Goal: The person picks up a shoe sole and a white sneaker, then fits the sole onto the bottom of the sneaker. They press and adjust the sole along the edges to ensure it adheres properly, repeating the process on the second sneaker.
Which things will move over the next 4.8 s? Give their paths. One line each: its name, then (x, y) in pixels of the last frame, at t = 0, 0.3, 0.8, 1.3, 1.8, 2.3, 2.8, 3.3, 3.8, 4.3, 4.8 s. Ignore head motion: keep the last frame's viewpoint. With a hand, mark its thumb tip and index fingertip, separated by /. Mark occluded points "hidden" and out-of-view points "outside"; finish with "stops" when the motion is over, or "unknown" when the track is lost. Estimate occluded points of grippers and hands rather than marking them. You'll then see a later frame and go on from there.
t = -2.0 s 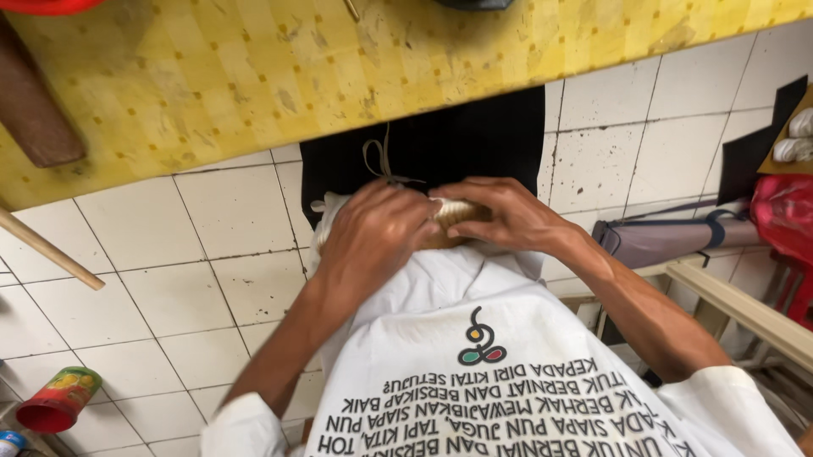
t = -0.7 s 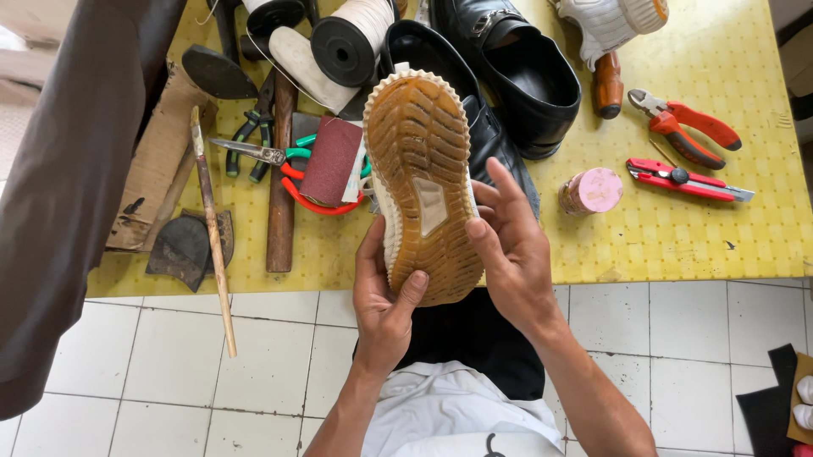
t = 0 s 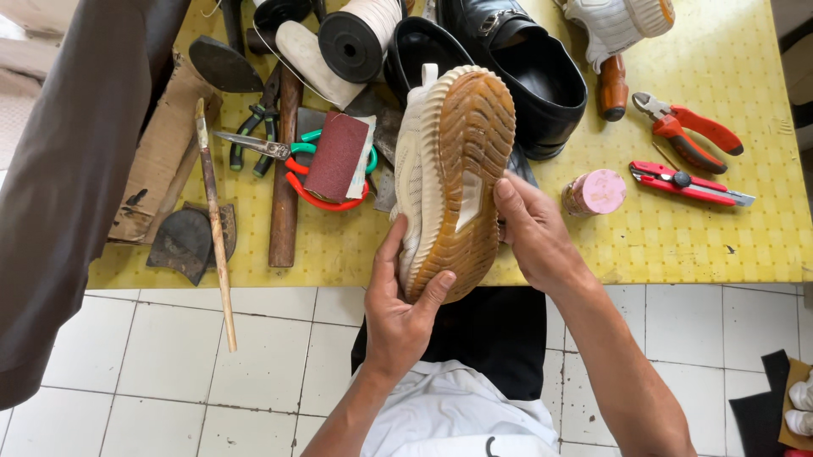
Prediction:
white sneaker with brown gum sole: (452, 184) (447, 176) (430, 120) (421, 136) (425, 142) (426, 142) (436, 145) (445, 145) (405, 137) (417, 203) (422, 205)
left hand: (455, 282)/(401, 223) (450, 271)/(395, 209) (412, 181)/(385, 139) (453, 248)/(371, 162) (459, 257)/(381, 166) (460, 252)/(391, 173) (456, 275)/(398, 171) (470, 272)/(397, 179) (485, 276)/(426, 212) (475, 273)/(450, 221) (479, 253)/(469, 233)
right hand: (509, 194)/(487, 181) (497, 173)/(473, 166) (488, 246)/(460, 201) (473, 257)/(444, 228) (479, 262)/(452, 248) (475, 267)/(454, 231) (475, 289)/(463, 236) (475, 284)/(476, 230) (507, 255)/(515, 216) (515, 255)/(500, 228) (496, 257)/(489, 236)

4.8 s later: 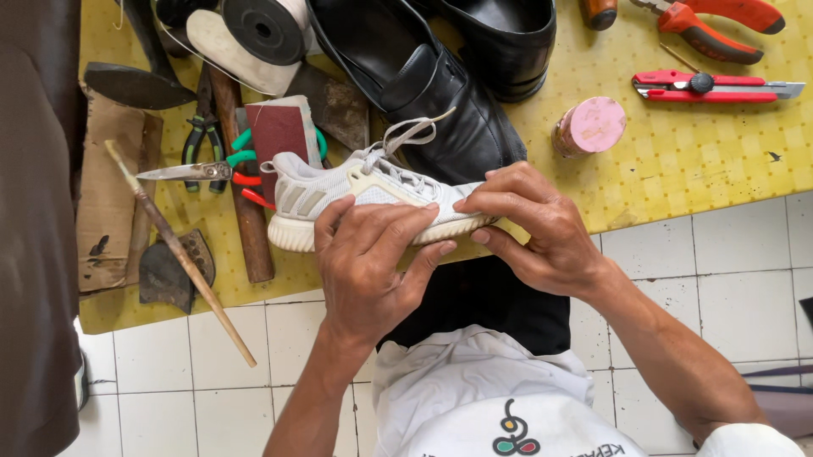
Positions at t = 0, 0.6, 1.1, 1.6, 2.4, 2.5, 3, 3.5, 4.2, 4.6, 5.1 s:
white sneaker with brown gum sole: (379, 198) (375, 202) (384, 201) (373, 202) (469, 307) (460, 323) (431, 363) (433, 361) (421, 331) (435, 326) (508, 296)
left hand: (451, 239)/(436, 218) (430, 253)/(423, 217) (417, 254)/(412, 222) (378, 251)/(369, 215) (413, 344)/(386, 278) (420, 343)/(404, 299) (392, 341)/(393, 302) (420, 350)/(410, 333) (413, 354)/(396, 325) (441, 343)/(408, 303) (492, 316)/(481, 289)
right hand: (474, 237)/(462, 215) (480, 241)/(471, 209) (497, 228)/(505, 185) (480, 225)/(484, 193) (529, 376)/(522, 230) (474, 344)/(477, 244) (438, 390)/(425, 311) (446, 365)/(431, 332) (429, 341)/(411, 328) (454, 345)/(441, 306) (567, 301)/(552, 281)

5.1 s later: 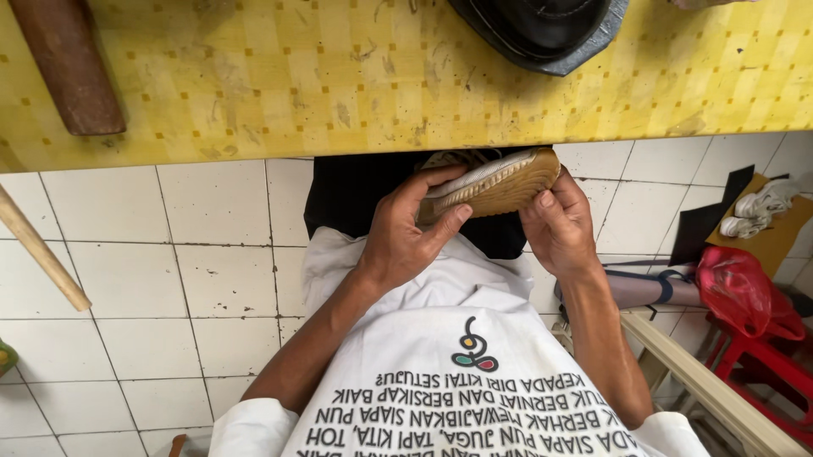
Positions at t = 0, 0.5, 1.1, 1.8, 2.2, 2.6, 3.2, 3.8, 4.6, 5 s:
white sneaker with brown gum sole: (485, 188) (446, 206) (368, 223) (373, 223) (376, 223) (379, 222) (390, 223) (365, 199) (385, 197) (384, 193)
left hand: (471, 216)/(462, 178) (419, 252)/(406, 208) (346, 276)/(311, 222) (355, 270)/(313, 212) (358, 262)/(326, 218) (365, 258)/(338, 223) (338, 254)/(359, 245) (252, 184)/(281, 181) (290, 154)/(288, 155) (299, 152)/(298, 155)
right hand: (544, 201)/(533, 174) (490, 226)/(488, 188) (378, 263)/(356, 241) (375, 262)/(354, 235) (379, 250)/(356, 233) (380, 264)/(363, 232) (389, 275)/(377, 253) (416, 243)/(417, 172) (416, 209)/(420, 178) (433, 208)/(436, 176)

